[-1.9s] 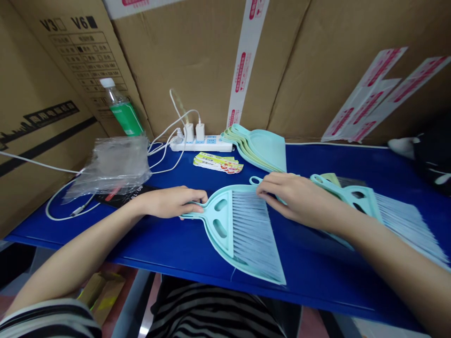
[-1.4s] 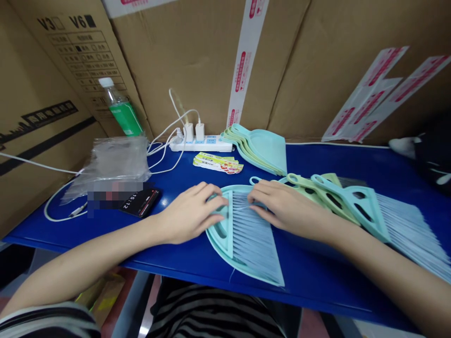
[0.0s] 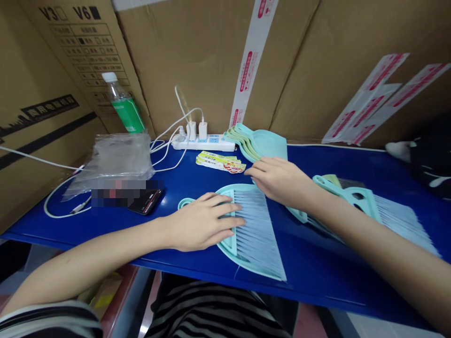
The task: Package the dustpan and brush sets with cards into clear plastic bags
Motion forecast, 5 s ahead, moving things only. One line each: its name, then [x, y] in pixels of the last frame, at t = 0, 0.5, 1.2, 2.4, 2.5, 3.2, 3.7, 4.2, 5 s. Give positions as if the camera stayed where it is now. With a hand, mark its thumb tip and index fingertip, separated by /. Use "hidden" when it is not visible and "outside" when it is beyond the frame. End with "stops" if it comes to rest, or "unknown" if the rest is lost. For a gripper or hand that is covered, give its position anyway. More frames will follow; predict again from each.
yellow printed label card: [221, 161] [219, 160] [220, 159] [221, 160] [221, 160] [222, 160] [224, 160] [231, 160] [254, 190]
left hand: [234, 234]/[244, 224] [234, 233]/[243, 222] [231, 231]/[242, 222] [233, 232]/[242, 222] [234, 232]/[244, 223] [234, 235]/[246, 226] [234, 234]/[244, 227] [233, 237]/[249, 237] [234, 233]/[245, 232]
right hand: [253, 175]/[244, 177] [238, 166]/[237, 171] [241, 166]/[238, 170] [240, 166]/[237, 170] [241, 165]/[238, 170] [241, 162]/[240, 168] [239, 164]/[242, 166] [235, 162]/[235, 168] [247, 202]/[257, 211]

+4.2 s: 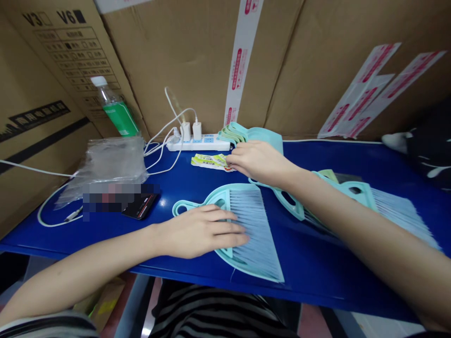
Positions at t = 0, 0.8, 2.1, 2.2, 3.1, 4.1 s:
yellow printed label card: [225, 161] [248, 190] [252, 216] [252, 216] [252, 221] [254, 228]
left hand: [229, 241]/[246, 239] [230, 236]/[241, 234] [230, 233]/[238, 215] [230, 234]/[238, 216] [229, 235]/[239, 224] [228, 234]/[237, 213]
right hand: [230, 163]/[230, 168] [242, 203]/[253, 212] [255, 235]/[237, 201] [254, 235]/[237, 202] [255, 240]/[237, 207] [256, 251]/[240, 212]

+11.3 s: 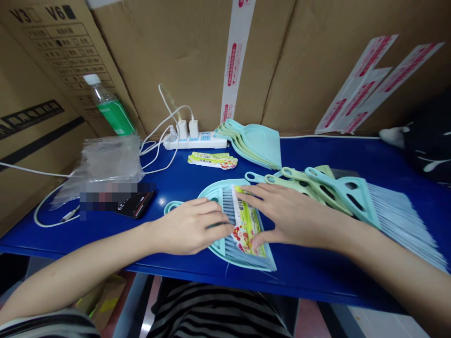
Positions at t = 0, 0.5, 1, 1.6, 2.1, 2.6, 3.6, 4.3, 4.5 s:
left hand: [225, 234]/[232, 230] [220, 224]/[226, 213] [221, 222]/[226, 210] [219, 221]/[221, 205] stops
right hand: [249, 243]/[234, 197] [247, 245]/[233, 198] [250, 240]/[235, 197] [249, 243]/[234, 197] [249, 244]/[234, 197] [248, 245]/[233, 198] [244, 234]/[226, 197] [259, 178]/[247, 178] [262, 176]/[249, 176]

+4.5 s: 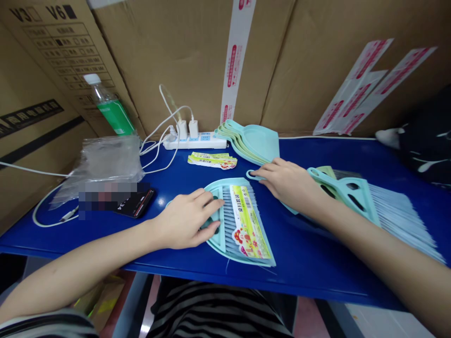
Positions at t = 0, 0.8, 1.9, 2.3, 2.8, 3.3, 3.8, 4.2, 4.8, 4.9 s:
left hand: [217, 221]/[221, 205] [223, 229]/[221, 205] [223, 225]/[222, 204] [216, 215]/[220, 202] [221, 219]/[222, 204] [225, 223]/[224, 204] [224, 222]/[223, 203] [223, 224]/[222, 205] [227, 232]/[223, 208] [227, 232]/[223, 208]
right hand: [261, 176]/[249, 176] [252, 182]/[234, 178] stops

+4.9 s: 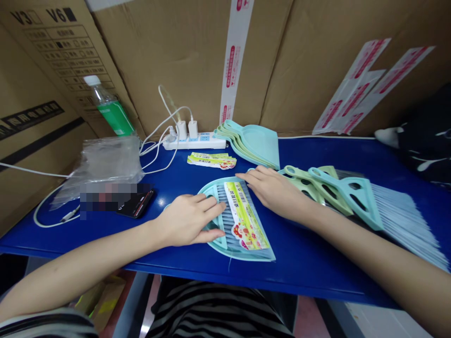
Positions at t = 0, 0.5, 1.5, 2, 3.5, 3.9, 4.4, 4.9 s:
light blue dustpan and brush set: [232, 217] [233, 217] [236, 218] [237, 217] [236, 219] [240, 218] [244, 213] [244, 213]
left hand: [226, 232]/[222, 208] [226, 232]/[222, 210] [230, 224]/[224, 210] [229, 220]/[225, 214] [201, 190]/[212, 188] [197, 188]/[210, 185] [183, 178]/[196, 172] [168, 181]/[175, 188]
right hand: [251, 183]/[234, 178] [258, 183]/[234, 179] [255, 178]/[240, 181] [251, 180]/[236, 178] [250, 178]/[238, 180] [260, 175]/[244, 182] [262, 172]/[249, 181] [261, 173]/[248, 181]

